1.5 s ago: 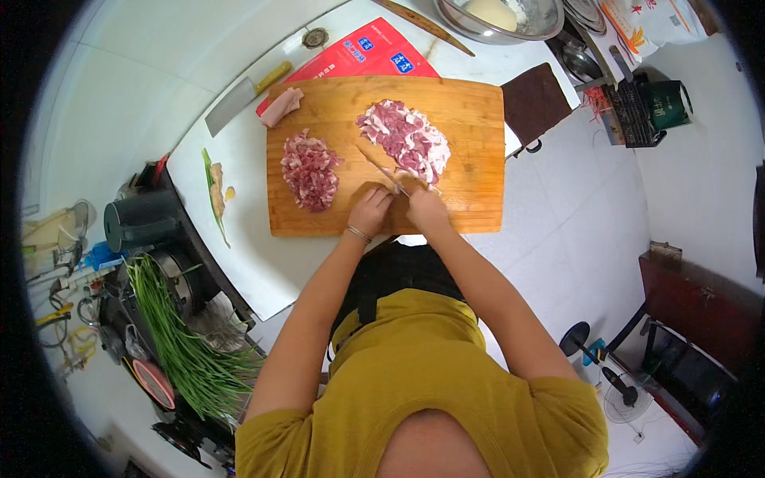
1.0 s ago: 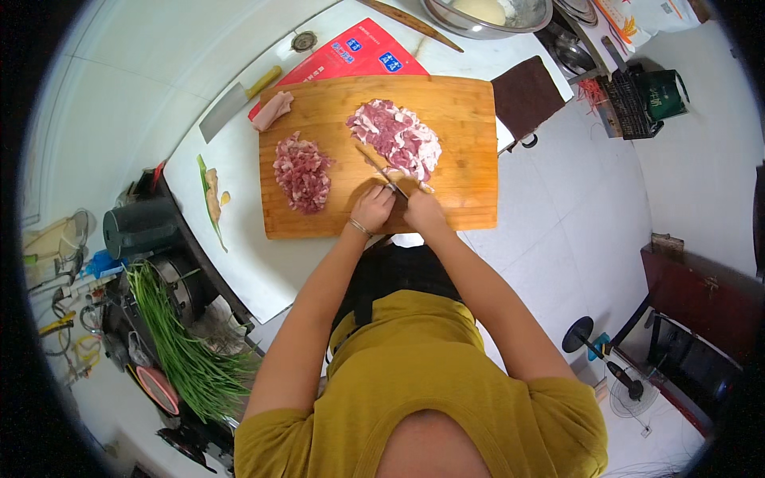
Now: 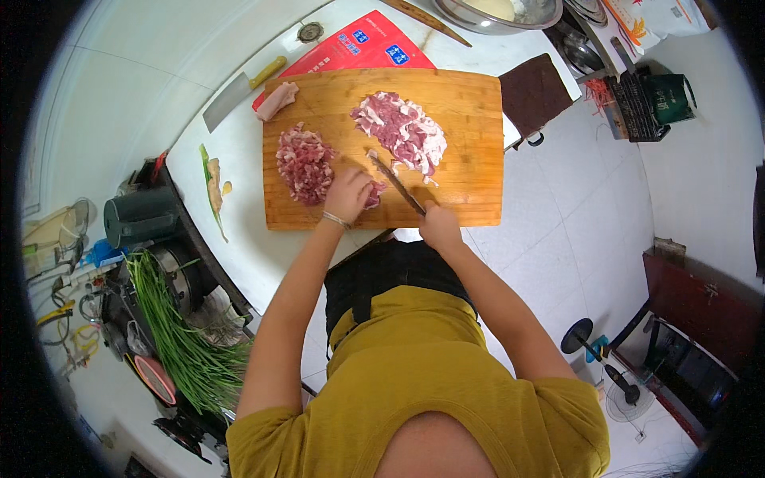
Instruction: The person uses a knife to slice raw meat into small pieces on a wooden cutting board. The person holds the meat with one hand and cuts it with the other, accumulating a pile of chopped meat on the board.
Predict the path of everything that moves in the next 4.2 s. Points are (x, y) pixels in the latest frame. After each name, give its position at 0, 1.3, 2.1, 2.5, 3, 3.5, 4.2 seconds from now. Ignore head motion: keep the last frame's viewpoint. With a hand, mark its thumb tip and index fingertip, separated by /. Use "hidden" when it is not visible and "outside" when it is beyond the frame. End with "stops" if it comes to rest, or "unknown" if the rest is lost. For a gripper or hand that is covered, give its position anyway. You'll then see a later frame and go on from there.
black-handled cleaver: (402, 190) (374, 163) (388, 187) (385, 192) (391, 196) (374, 188) (386, 195)
left hand: (368, 187)/(370, 177) (381, 193)/(381, 185) (370, 197)/(370, 186) (374, 204)/(381, 190) stops
right hand: (426, 218)/(429, 214) (399, 189)/(401, 181) (413, 213)/(416, 208) (413, 216)/(416, 212) (418, 221)/(422, 220) (403, 219)/(408, 210) (412, 223)/(415, 217)

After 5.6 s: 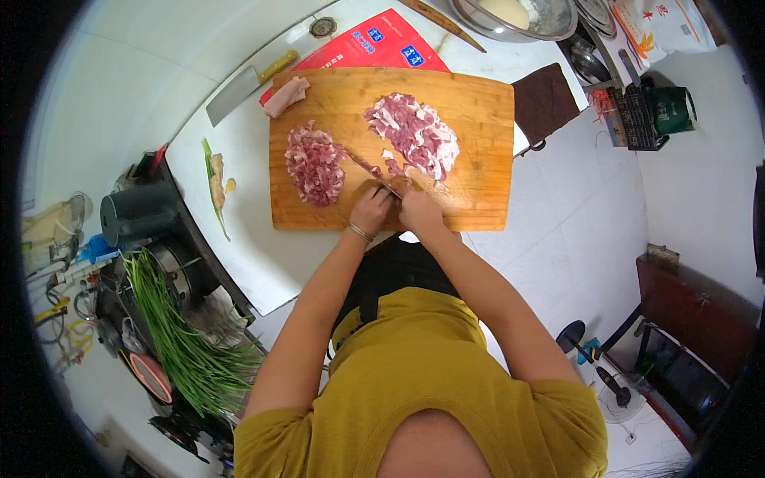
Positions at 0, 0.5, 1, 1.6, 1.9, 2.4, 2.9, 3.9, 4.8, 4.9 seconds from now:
black-handled cleaver: (379, 178) (384, 164) (385, 182) (404, 199) (387, 165) (388, 188) (406, 205) (406, 205) (389, 187) (397, 197)
right hand: (408, 208)/(410, 203) (408, 193)/(411, 185) (415, 212)/(417, 206) (427, 225)/(431, 218) (412, 199)/(413, 192) (413, 219)/(417, 214) (429, 231)/(429, 225) (430, 233)/(432, 229) (412, 217)/(415, 211) (420, 225)/(423, 220)

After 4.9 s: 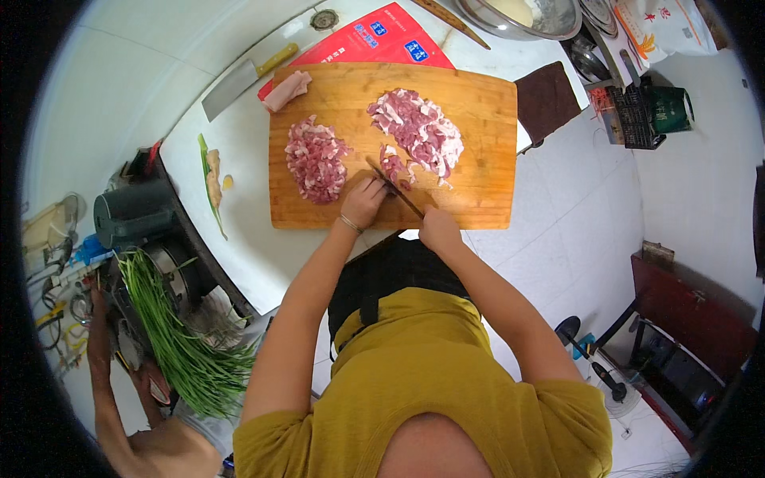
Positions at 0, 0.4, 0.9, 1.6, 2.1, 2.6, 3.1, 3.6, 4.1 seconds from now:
black-handled cleaver: (399, 194) (403, 196) (407, 197) (396, 186) (398, 185) (395, 176) (389, 182) (394, 182) (400, 190)
right hand: (423, 222)/(426, 217) (427, 227)/(429, 219) (432, 225)/(433, 219) (419, 214)/(422, 211) (419, 218)/(422, 213) (417, 204)/(420, 196) (416, 210)/(419, 203) (415, 211)/(419, 204) (423, 221)/(426, 215)

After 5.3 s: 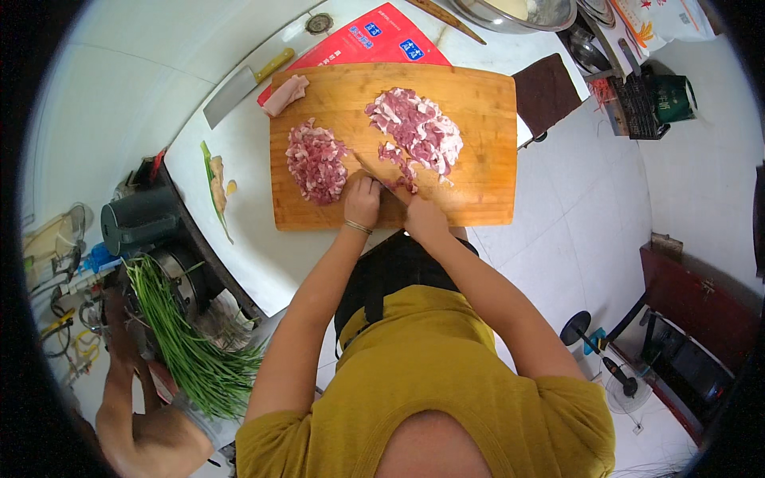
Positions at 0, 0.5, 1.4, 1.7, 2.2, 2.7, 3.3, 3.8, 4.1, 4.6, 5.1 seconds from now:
black-handled cleaver: (387, 186) (386, 181) (397, 176) (393, 187) (400, 190) (391, 184) (446, 176) (432, 172) (452, 167) (463, 169) (462, 167)
bunch of raw meat strips: (393, 180) (396, 177) (394, 182) (396, 179) (396, 175) (395, 171) (406, 173) (324, 160) hidden hidden hidden
left hand: (374, 192)/(376, 183) (379, 198)/(381, 191) (391, 193)/(387, 184) (386, 200)/(389, 192) (388, 201)/(390, 194) (375, 191)/(374, 189) (420, 190)/(417, 176) (338, 170)/(340, 156) (354, 165)/(352, 155) (341, 175)/(344, 165) (391, 120)/(385, 101)
right hand: (408, 217)/(415, 208) (412, 212)/(414, 204) (421, 204)/(425, 200) (419, 216)/(422, 211) (421, 220)/(425, 213) (414, 215)/(420, 205) (451, 208)/(458, 201) (438, 204)/(445, 194) (453, 200)/(459, 192) (467, 202)/(472, 194) (468, 202)/(474, 193)

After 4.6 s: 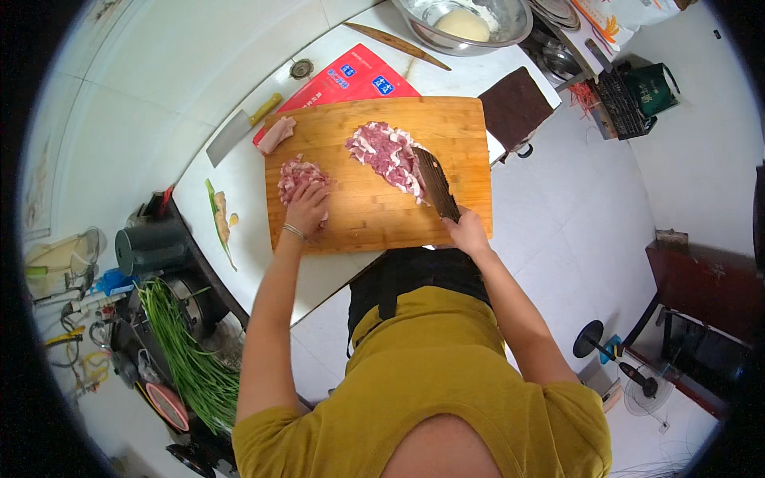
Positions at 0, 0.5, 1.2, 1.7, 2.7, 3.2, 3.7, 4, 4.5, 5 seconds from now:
black-handled cleaver: (439, 189) (436, 187) (420, 198) (389, 208) (383, 209) (383, 209) (375, 210) (392, 223) (378, 211) (372, 215)
small raw meat slice: hidden (364, 146) (378, 203) (382, 204) (379, 207) (381, 207) (378, 210) (376, 212) stops
left hand: (330, 205)/(332, 196) (370, 151)/(364, 135) (371, 223)/(378, 213) (378, 216)/(381, 208) (378, 221)/(382, 209) (378, 222)/(381, 212) (376, 230)/(379, 220) (376, 227)/(379, 217) (368, 233)/(372, 222) (372, 229)/(373, 223)
right hand: (444, 219)/(450, 211) (445, 219)/(451, 210) (433, 224)/(441, 219) (415, 226)/(419, 223) (409, 228)/(411, 224) (411, 234)/(414, 228) (402, 236)/(406, 229) (417, 246)/(420, 240) (407, 233)/(410, 230) (399, 238)/(402, 232)

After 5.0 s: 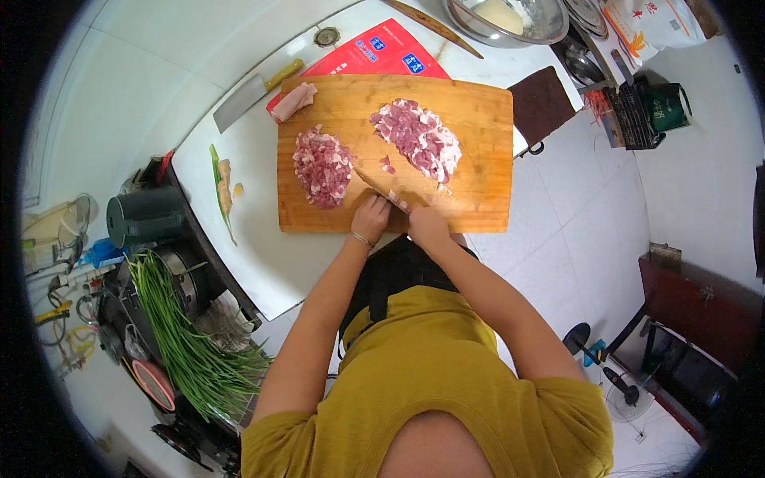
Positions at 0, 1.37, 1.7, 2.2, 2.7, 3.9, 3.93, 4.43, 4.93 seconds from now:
black-handled cleaver: (387, 197) (401, 183) (412, 183) (389, 200) (370, 209) (440, 191) (439, 191) (421, 204) (398, 204)
small raw meat slice: (391, 198) (345, 164) hidden hidden hidden hidden hidden hidden hidden
left hand: (387, 211)/(388, 205) (353, 188)/(357, 175) (386, 213)/(390, 189) (341, 175)/(345, 158) (327, 167)/(329, 163) (389, 202)/(375, 190) (388, 204)/(373, 191) (387, 208)/(388, 199) (387, 212)/(390, 205)
right hand: (414, 223)/(417, 217) (423, 203)/(430, 201) (433, 205)/(437, 201) (416, 201)/(410, 191) (401, 206)/(399, 199) (458, 218)/(466, 219) (456, 219)/(464, 220) (437, 225)/(447, 225) (423, 227)/(428, 223)

